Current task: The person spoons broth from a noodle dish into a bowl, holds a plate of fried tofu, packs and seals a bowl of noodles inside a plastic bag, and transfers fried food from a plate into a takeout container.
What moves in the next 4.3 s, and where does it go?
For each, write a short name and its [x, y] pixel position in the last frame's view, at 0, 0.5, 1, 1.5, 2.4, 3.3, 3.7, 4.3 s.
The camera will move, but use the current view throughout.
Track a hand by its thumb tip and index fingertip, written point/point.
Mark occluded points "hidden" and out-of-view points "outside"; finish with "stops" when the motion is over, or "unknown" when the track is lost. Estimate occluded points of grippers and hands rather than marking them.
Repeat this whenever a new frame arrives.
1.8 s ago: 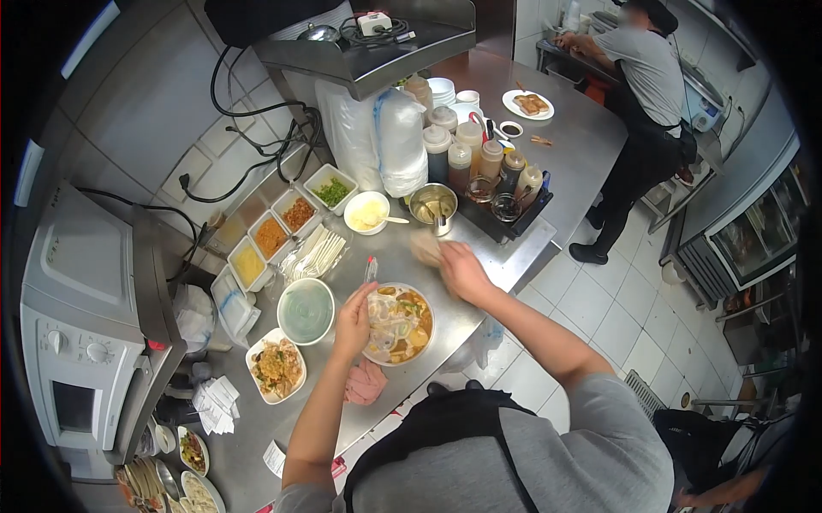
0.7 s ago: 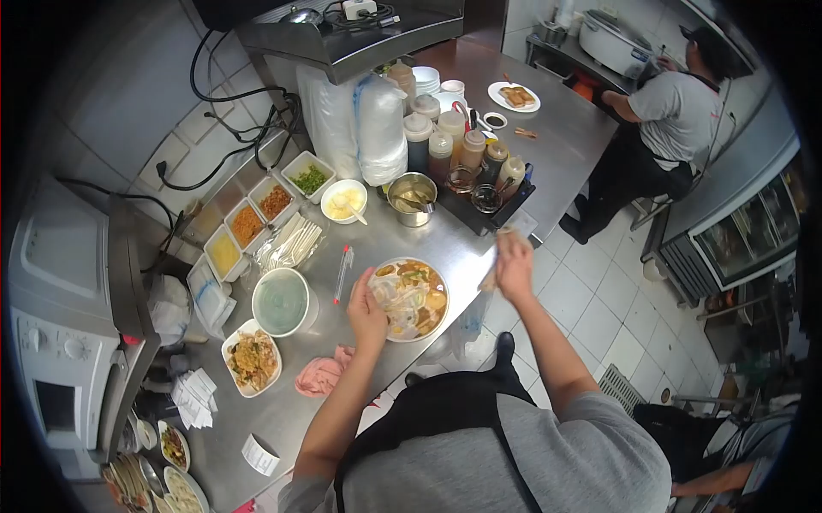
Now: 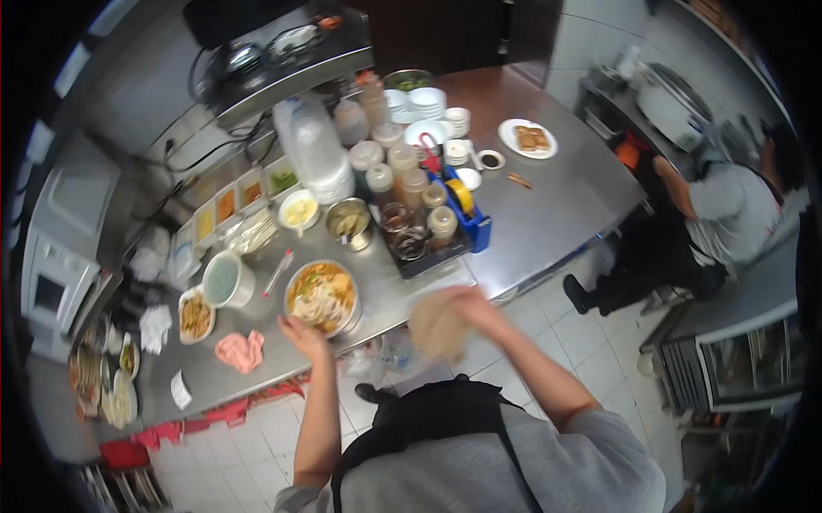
brown wiping cloth: [438, 326] [516, 219] [528, 213] stops
strip of clear tape: hidden hidden hidden [550, 317] [316, 289] hidden hidden hidden
left hand: [294, 313]/[286, 310] [294, 305]/[281, 298] [458, 295]/[467, 286] [484, 229]/[487, 233] [269, 267]/[265, 268] [286, 112]/[290, 99] [293, 123]/[287, 111] [205, 85]/[212, 83]
right hand: [454, 301]/[442, 291] [518, 209]/[532, 197] [476, 217]/[475, 222] [552, 328]/[551, 328] [373, 319]/[378, 323] [389, 320]/[394, 318] [397, 328]/[400, 328] [399, 329]/[401, 329]

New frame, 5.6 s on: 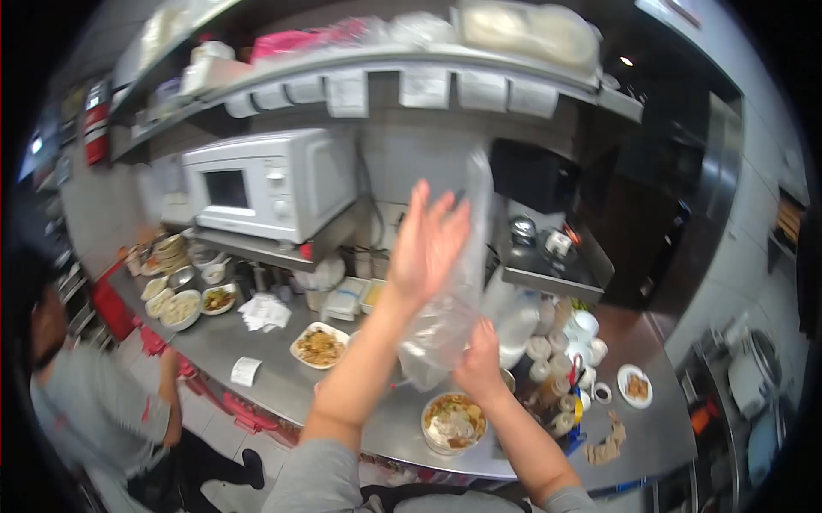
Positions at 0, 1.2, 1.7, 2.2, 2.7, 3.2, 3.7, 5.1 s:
round lidded container of noodles: [453, 423] [453, 423] [453, 423] [456, 425] [456, 468] [412, 432] [393, 425] [405, 429]
clear plastic bag: [447, 308] [321, 454] [340, 452] [368, 411] [389, 419] [399, 436] [394, 438] [394, 412]
left hand: [408, 200]/[425, 185] [276, 456]/[277, 441] [304, 460]/[305, 424] [338, 433]/[336, 395] [354, 426]/[361, 404] [393, 453]/[400, 422] [373, 448]/[375, 412] [375, 382]/[371, 366]
right hand: [441, 348]/[465, 306] [358, 462]/[356, 441] [366, 471]/[374, 445] [456, 442]/[481, 451] [469, 487]/[465, 475] [430, 452]/[415, 445] [422, 440]/[418, 445] [398, 432]/[400, 413]

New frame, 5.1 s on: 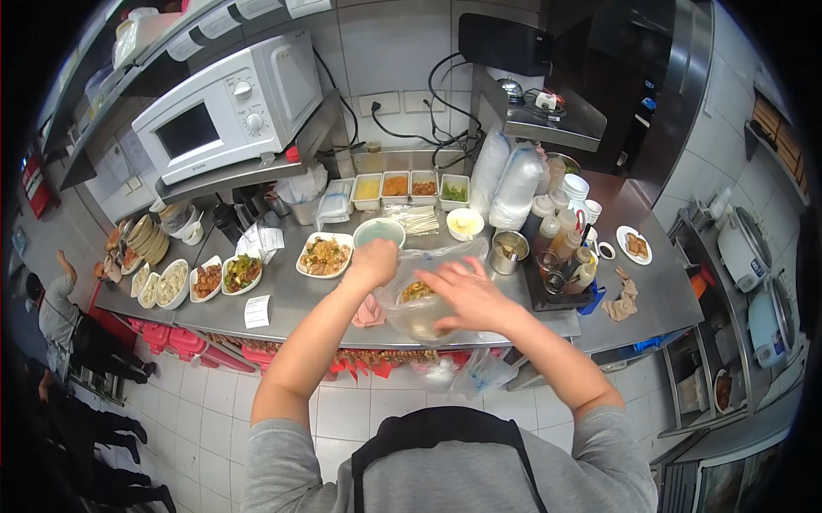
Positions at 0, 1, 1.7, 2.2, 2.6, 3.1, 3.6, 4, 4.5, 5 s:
clear plastic bag: [430, 289] [459, 292] [449, 286] [453, 291] [447, 296] [445, 303] [456, 280] [456, 280] [456, 280] [441, 278]
red-handled scissors: hidden hidden [672, 177] [575, 249] [475, 273] [443, 280] [642, 244] [614, 236] [591, 227] hidden
left hand: [400, 264]/[391, 249] [441, 275]/[441, 264] [432, 273]/[438, 255] [430, 264]/[438, 239] [433, 270]/[431, 260] [436, 266]/[433, 262] [456, 231]/[450, 227] [696, 313]/[734, 305] [669, 358]/[723, 276] [421, 284]/[355, 208]
right hand: [445, 304]/[442, 282] [577, 231]/[573, 213] [697, 193]/[684, 190] [575, 286]/[568, 205] [509, 272]/[482, 233] [463, 277]/[452, 259] [638, 249]/[631, 246] [610, 234]/[612, 239] [582, 216]/[589, 213] [479, 315]/[480, 249]

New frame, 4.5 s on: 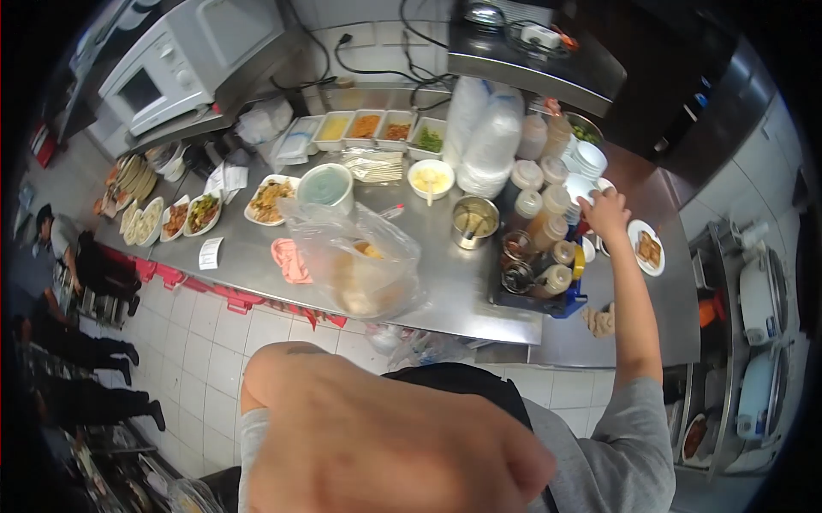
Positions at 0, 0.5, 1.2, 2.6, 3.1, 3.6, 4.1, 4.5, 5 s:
clear plastic bag: [357, 258] [339, 256] [369, 272] [361, 270] [374, 285] [360, 281] [365, 276] stops
right hand: [579, 200]/[591, 198] [370, 313]/[394, 227] [404, 227]/[394, 223] [346, 263]/[355, 238] [355, 261]/[354, 262] [348, 255]/[352, 254] [386, 286]/[391, 281] [395, 295]/[394, 292] [350, 262]/[350, 273]

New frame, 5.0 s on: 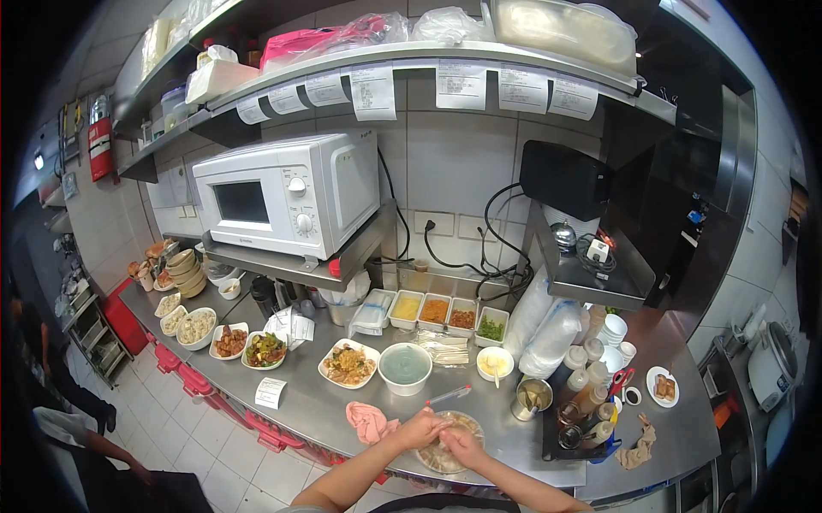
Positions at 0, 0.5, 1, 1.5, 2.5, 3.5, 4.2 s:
left hand: [449, 424]/[442, 430] [459, 427]/[454, 431] [446, 443]/[458, 412] [450, 432]/[458, 422] [443, 401]/[441, 405] [375, 453]/[381, 445] [288, 404]/[286, 387]
right hand: [443, 432]/[439, 441] [443, 433]/[446, 432] [449, 432]/[443, 429] [459, 439]/[458, 433] [455, 481]/[453, 476] outside outside

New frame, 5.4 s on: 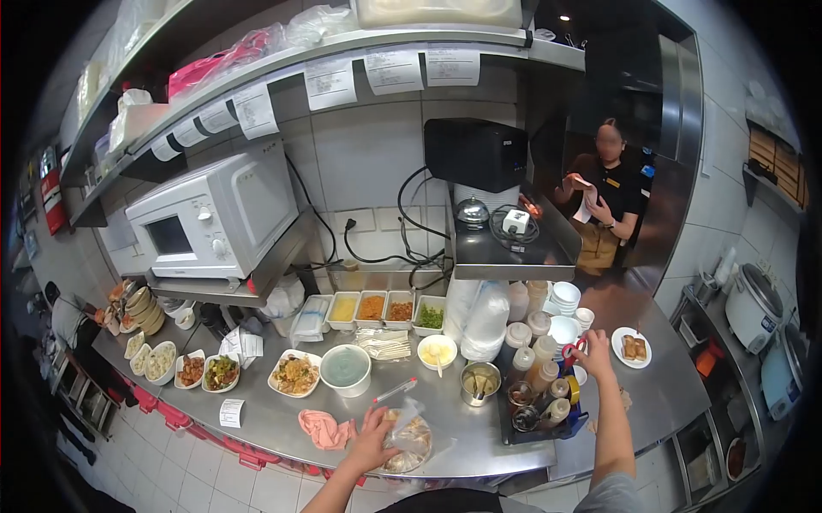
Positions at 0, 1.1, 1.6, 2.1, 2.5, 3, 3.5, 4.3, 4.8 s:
red-handled scissors: [574, 350] [421, 432] [431, 455] [447, 461] [443, 453] [418, 452] [414, 445] [591, 383] [573, 352]
scrap of clear plastic: hidden hidden hidden hidden hidden hidden hidden [372, 476] [404, 492]
left hand: [400, 454]/[394, 424] [432, 426]/[442, 413] [416, 440]/[420, 410] [406, 450]/[404, 417] [400, 431]/[399, 423] [383, 433]/[394, 428] [389, 432]/[401, 429] [378, 483]/[383, 477] [414, 501]/[420, 501]
right hand: [574, 355]/[582, 337] [448, 461]/[449, 445] [426, 466]/[429, 435] [442, 490]/[453, 449] [453, 475]/[458, 439] [425, 462]/[423, 432] [421, 453]/[417, 432] [597, 381]/[594, 383] [564, 324]/[573, 328]

